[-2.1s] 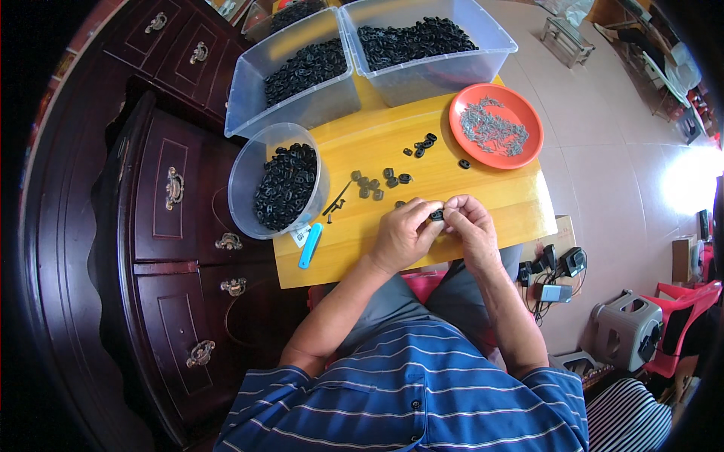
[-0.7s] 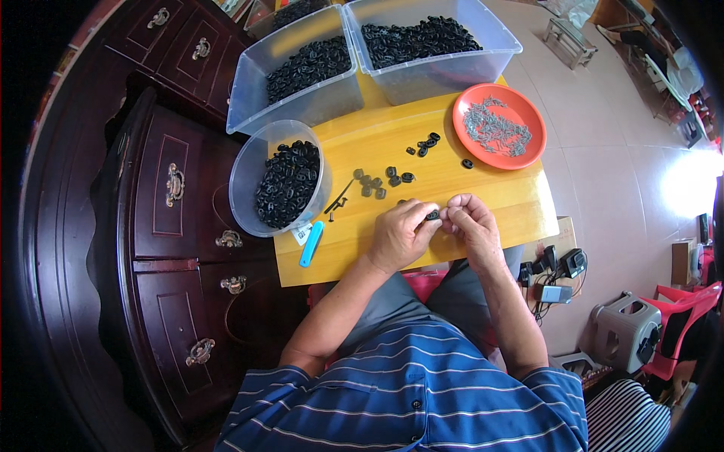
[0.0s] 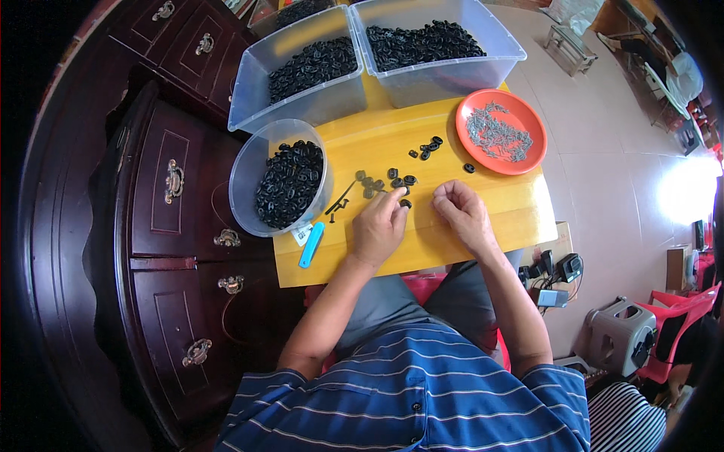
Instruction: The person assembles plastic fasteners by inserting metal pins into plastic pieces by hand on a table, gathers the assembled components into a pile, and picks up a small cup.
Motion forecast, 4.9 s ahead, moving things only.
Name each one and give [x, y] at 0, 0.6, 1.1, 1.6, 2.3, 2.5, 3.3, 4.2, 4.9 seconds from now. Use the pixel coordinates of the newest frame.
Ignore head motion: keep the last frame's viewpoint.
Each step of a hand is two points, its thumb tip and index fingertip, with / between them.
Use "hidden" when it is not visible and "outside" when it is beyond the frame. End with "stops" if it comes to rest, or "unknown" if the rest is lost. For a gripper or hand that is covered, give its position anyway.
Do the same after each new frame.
small black plastic insert: [413, 154] [413, 154] [413, 154] [413, 154] [413, 154] [413, 154] hidden [445, 199] [445, 201]
left hand: [403, 208]/[404, 191] [404, 210]/[406, 202] [407, 210]/[407, 203] [408, 210]/[407, 200] [407, 208]/[404, 207] [407, 209]/[404, 208] [408, 207]/[404, 208] [406, 209]/[402, 209] [411, 212]/[407, 212]
right hand: [439, 198]/[437, 199] [425, 178]/[427, 172] [424, 176]/[429, 175] [430, 185]/[438, 184] [411, 189]/[416, 189] [419, 160]/[423, 153] [416, 151]/[425, 149] [445, 204]/[447, 196] [452, 198]/[449, 202]

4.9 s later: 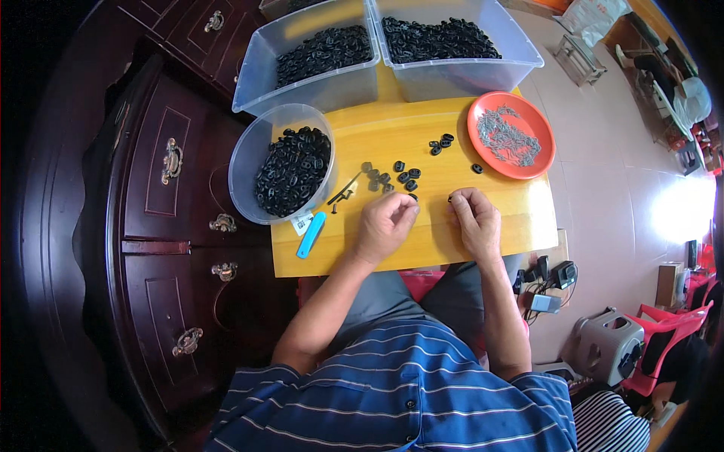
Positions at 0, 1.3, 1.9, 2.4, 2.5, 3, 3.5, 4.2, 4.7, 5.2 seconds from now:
small black plastic insert: [450, 200] [446, 209] [445, 209] [444, 210] [443, 211] [443, 210] [466, 196] [464, 196] [465, 195] [483, 190]
black oval plastic frame: [436, 151] [436, 151] [436, 151] [436, 151] [436, 151] [436, 151] [436, 149] [438, 178] hidden hidden
left hand: [415, 209]/[411, 208] [435, 212]/[436, 211] unknown
right hand: [457, 197]/[454, 201] [450, 208]/[447, 205] [450, 208]/[446, 204] [448, 210]/[444, 205] [447, 211]/[444, 207] [447, 212]/[445, 210] [470, 196]/[468, 190] [467, 197]/[466, 190] [469, 197]/[467, 190] [486, 192]/[484, 185]

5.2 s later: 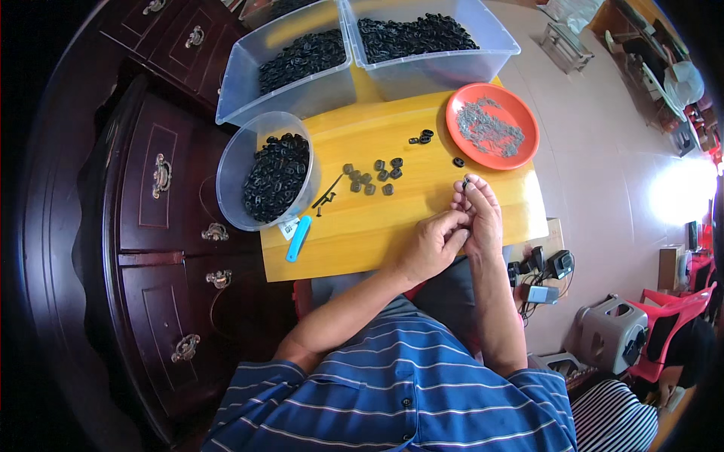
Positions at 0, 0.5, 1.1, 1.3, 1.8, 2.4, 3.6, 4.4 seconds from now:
small black plastic insert: [466, 183] [452, 190] [436, 201] stops
black oval plastic frame: hidden [442, 215] [426, 200] stops
left hand: [465, 229]/[470, 219] [443, 224]/[446, 210] [425, 210]/[428, 194] stops
right hand: [470, 185]/[468, 178] [457, 190]/[455, 182] [442, 198]/[440, 192] [441, 198]/[438, 192] stops

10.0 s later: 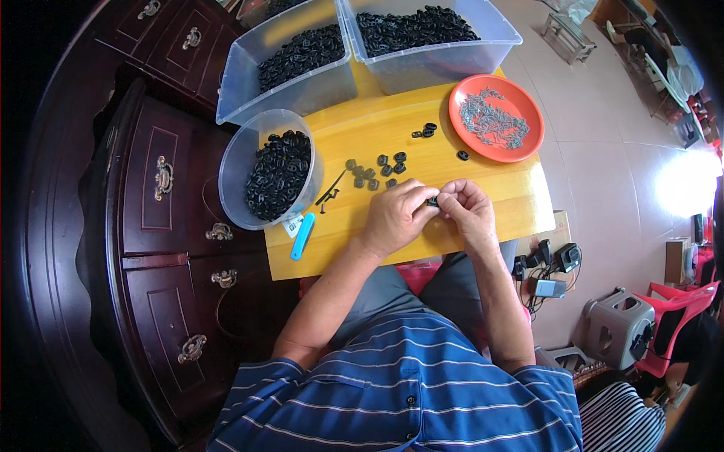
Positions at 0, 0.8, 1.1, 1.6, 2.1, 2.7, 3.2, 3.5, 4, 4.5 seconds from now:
small black plastic insert: [432, 202] [425, 205] [395, 183] hidden hidden hidden hidden hidden hidden hidden
black oval plastic frame: [432, 202] [425, 205] [395, 183] hidden hidden hidden hidden hidden hidden hidden
left hand: [433, 207]/[435, 193] [427, 215]/[426, 201] [397, 194]/[394, 175] [397, 194]/[396, 186] [401, 196]/[400, 194] [402, 198]/[398, 192] [394, 193]/[391, 192] stops
right hand: [440, 195]/[444, 193] [434, 198]/[435, 200] [438, 160]/[443, 157] [483, 126]/[487, 122] [482, 120]/[486, 121] [435, 161]/[438, 165] [402, 180]/[406, 192] [423, 135]/[427, 128] [432, 153]/[436, 149] [420, 141]/[427, 136]

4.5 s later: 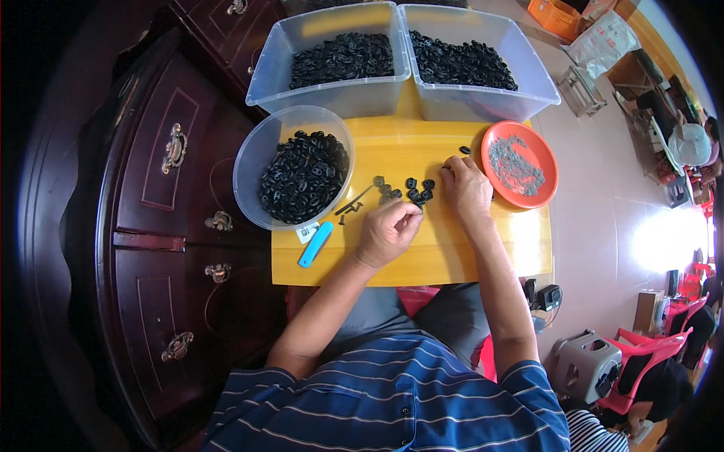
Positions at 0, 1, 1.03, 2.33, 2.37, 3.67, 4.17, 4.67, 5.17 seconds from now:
small black plastic insert: [446, 167] [456, 227] [454, 227] [451, 229] [451, 229] [506, 219] [502, 219] [490, 221] [461, 234]
black oval plastic frame: [486, 195] [486, 195] [486, 195] [486, 195] [486, 195] [487, 196] [484, 206] [457, 216] [446, 227]
left hand: [417, 215]/[415, 215] [442, 223]/[440, 222] [442, 223]/[440, 222] [444, 226]/[441, 225] [444, 226]/[441, 225] [484, 202]/[483, 189] [482, 209]/[479, 199] [455, 219]/[461, 212] [446, 236]/[450, 221]
right hand: [444, 172]/[451, 168] [457, 229]/[454, 223] [458, 229]/[454, 224] [455, 226]/[453, 224] [454, 226]/[453, 224] [509, 217]/[509, 212] [504, 217]/[504, 211] [493, 219]/[493, 213] [465, 231]/[462, 226]

